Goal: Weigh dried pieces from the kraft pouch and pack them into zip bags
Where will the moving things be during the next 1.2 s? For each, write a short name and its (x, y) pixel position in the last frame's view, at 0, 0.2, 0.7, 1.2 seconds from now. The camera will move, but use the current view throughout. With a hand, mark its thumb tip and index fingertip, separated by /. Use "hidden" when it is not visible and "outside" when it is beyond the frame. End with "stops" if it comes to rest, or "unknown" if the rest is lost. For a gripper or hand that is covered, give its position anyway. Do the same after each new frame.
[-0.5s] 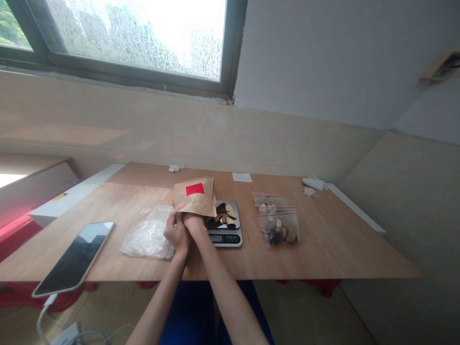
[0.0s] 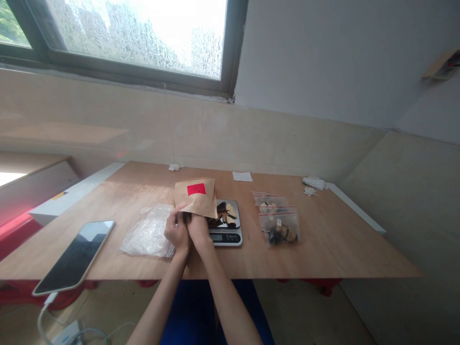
dried slice: hidden hidden (205, 226) (240, 201)
right hand: (185, 210)/(183, 203) (190, 219)/(186, 216) (203, 229)/(199, 228) (234, 200)/(234, 202)

